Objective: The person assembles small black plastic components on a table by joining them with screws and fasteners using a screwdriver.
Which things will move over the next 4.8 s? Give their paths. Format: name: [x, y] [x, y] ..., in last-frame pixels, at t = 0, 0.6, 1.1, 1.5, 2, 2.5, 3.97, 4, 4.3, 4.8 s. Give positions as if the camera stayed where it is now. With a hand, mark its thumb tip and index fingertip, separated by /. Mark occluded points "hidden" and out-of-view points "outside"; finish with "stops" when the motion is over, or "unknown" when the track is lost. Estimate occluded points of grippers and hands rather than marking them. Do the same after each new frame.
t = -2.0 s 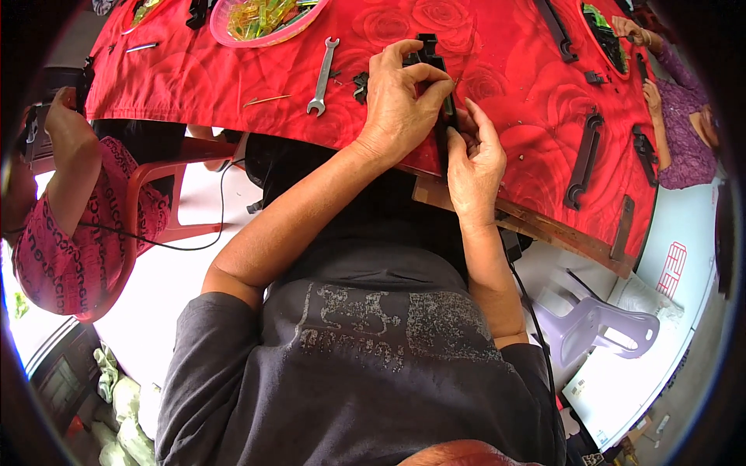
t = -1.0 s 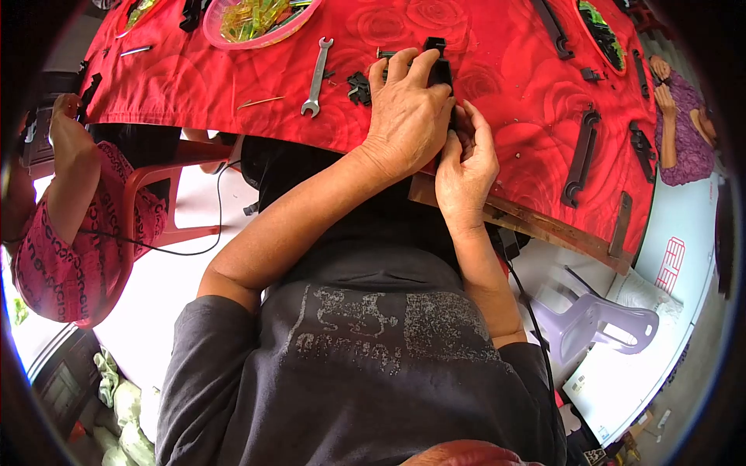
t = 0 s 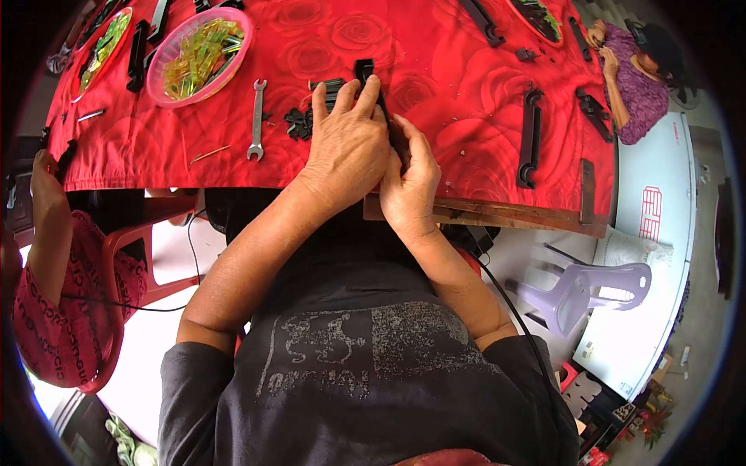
long black plastic housing: [388, 122] [391, 111] [410, 110] [413, 124] [410, 134] [406, 135] [414, 134] [414, 132] [410, 133] [409, 142]
left hand: [378, 136]/[372, 110] [386, 136]/[375, 100] [402, 133]/[394, 119] [402, 138]/[396, 122] [398, 159]/[397, 132] [401, 148]/[388, 142] [404, 148]/[400, 136] [404, 146]/[398, 138] [403, 144]/[397, 136] [397, 159]/[396, 143]
right hand: [392, 148]/[393, 119] [395, 145]/[410, 112] [402, 152]/[427, 114] [422, 138]/[418, 114] [419, 139]/[416, 126] [414, 144]/[415, 130] [424, 140]/[421, 129] [424, 140]/[421, 129] [421, 141]/[420, 131] [430, 138]/[424, 129]

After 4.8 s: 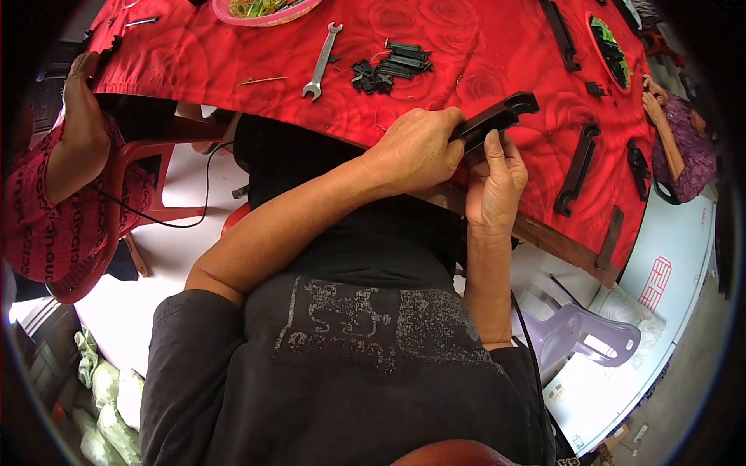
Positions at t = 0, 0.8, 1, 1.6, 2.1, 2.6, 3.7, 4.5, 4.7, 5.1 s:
long black plastic housing: [471, 132] [471, 142] [471, 142] [471, 141] [476, 145] [475, 148] [468, 158] [468, 144] stops
small black plastic insert: hidden hidden hidden [461, 116] [457, 123] [467, 113] [466, 133] [453, 163] [450, 171] [443, 187]
left hand: [455, 144]/[457, 128] [390, 73]/[389, 61] [390, 75]/[388, 64] [457, 110]/[450, 100] [448, 122]/[453, 112] [456, 108]/[462, 102] [452, 122]/[454, 120] [441, 104]/[439, 98] [447, 125]/[456, 117] [433, 181]/[456, 165]
right hand: [493, 135]/[489, 125] [503, 130]/[490, 125] [501, 131]/[489, 126] [499, 130]/[483, 124] [501, 132]/[483, 129] [498, 130]/[472, 126] [480, 132]/[465, 126] stops

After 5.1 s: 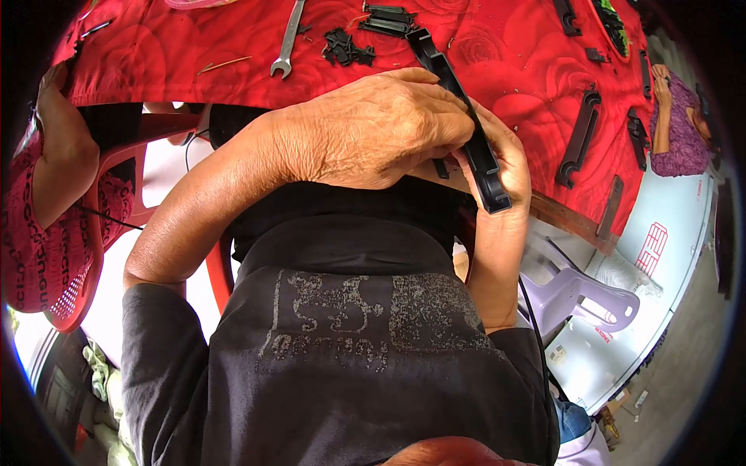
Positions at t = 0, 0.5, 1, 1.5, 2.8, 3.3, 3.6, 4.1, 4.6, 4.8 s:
long black plastic housing: [469, 116] [459, 121] [468, 115] [482, 118] [491, 112] [493, 112] [491, 113] [494, 114] stops
small black plastic insert: [441, 165] [427, 171] [445, 150] hidden hidden hidden hidden hidden hidden hidden
left hand: [429, 159]/[455, 140] [427, 162]/[437, 151] [446, 158]/[454, 139] [449, 84]/[447, 77] [467, 89]/[466, 82] [475, 91]/[473, 83] [474, 88]/[464, 76] [480, 96]/[461, 73] [487, 101]/[473, 65] [492, 100]/[475, 59]
right hand: [485, 116]/[460, 95] [471, 119]/[456, 101] [501, 124]/[467, 105] [510, 152]/[501, 120] [532, 143]/[516, 114] stops

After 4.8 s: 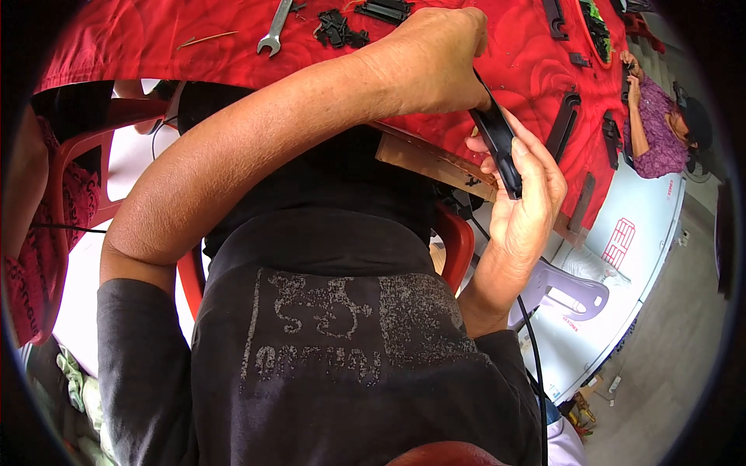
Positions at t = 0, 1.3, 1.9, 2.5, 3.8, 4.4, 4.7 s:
long black plastic housing: [486, 108] [484, 113] [483, 117] [479, 117] [490, 122] [491, 128] [494, 129]
left hand: [481, 94]/[468, 53] [477, 95]/[450, 22] [482, 94]/[461, 30] [471, 114]/[463, 47] [474, 105]/[463, 45] [477, 112]/[469, 48] [480, 113]/[475, 48]
right hand: [517, 139]/[503, 111] [526, 143]/[502, 112] [522, 144]/[499, 116] [509, 149]/[494, 117] [555, 149]/[512, 117] [549, 151]/[516, 121] [551, 149]/[521, 118]

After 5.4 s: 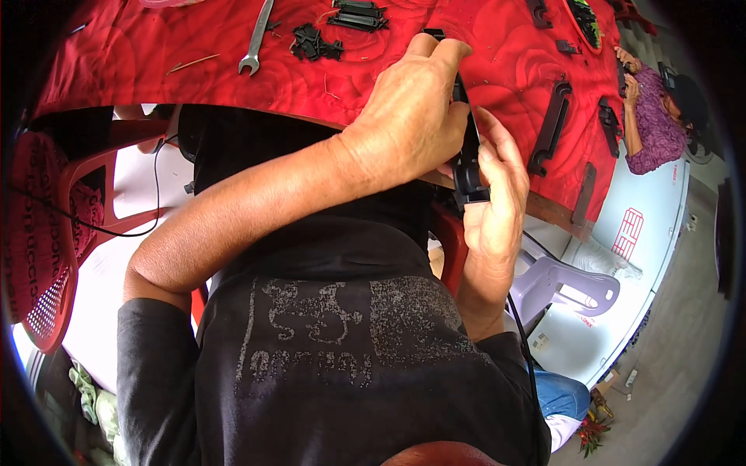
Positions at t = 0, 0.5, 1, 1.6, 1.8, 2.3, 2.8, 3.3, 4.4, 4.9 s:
long black plastic housing: [464, 118] [428, 120] [410, 113] [437, 123] [445, 126] [459, 131] [455, 128] [455, 137] [463, 135] [458, 139]
small black plastic insert: hidden hidden hidden [441, 128] [454, 123] [464, 131] [460, 129] [459, 140] [464, 140] [458, 143]
left hand: [452, 105]/[459, 48] [422, 142]/[405, 101] [395, 133]/[386, 87] [418, 144]/[425, 99] [432, 173]/[436, 95] [410, 209]/[440, 151] [395, 199]/[445, 139] [388, 205]/[445, 153] [443, 155]/[426, 162] [440, 160]/[435, 170]
right hand: [485, 145]/[478, 109] [441, 150]/[444, 112] [439, 127]/[440, 103] [489, 91]/[445, 71] [505, 94]/[464, 67] [522, 106]/[475, 67] [511, 109]/[467, 69] [509, 119]/[460, 76] [533, 122]/[473, 81] [533, 124]/[468, 94]

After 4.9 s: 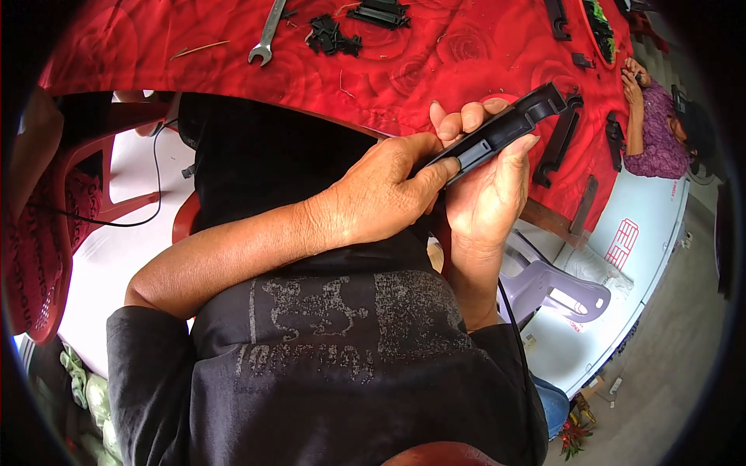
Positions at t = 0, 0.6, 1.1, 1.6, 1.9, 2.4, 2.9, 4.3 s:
long black plastic housing: [473, 149] [475, 159] [484, 161] [483, 171] [483, 172] [475, 162] [472, 153] [473, 163]
small black plastic insert: [473, 154] [473, 165] [486, 166] [489, 173] [487, 176] hidden hidden [477, 165]
left hand: [453, 168]/[445, 176] [451, 177]/[441, 176] [476, 170]/[462, 172] [474, 181]/[461, 181] [478, 181]/[462, 169] [478, 172]/[458, 170] [477, 158]/[470, 135] [466, 163]/[468, 143]
right hand: [550, 144]/[488, 106] [546, 158]/[489, 110] [555, 162]/[496, 117] [554, 175]/[495, 127] [552, 181]/[491, 131] [551, 167]/[478, 131] [536, 157]/[469, 128] [539, 167]/[484, 116]

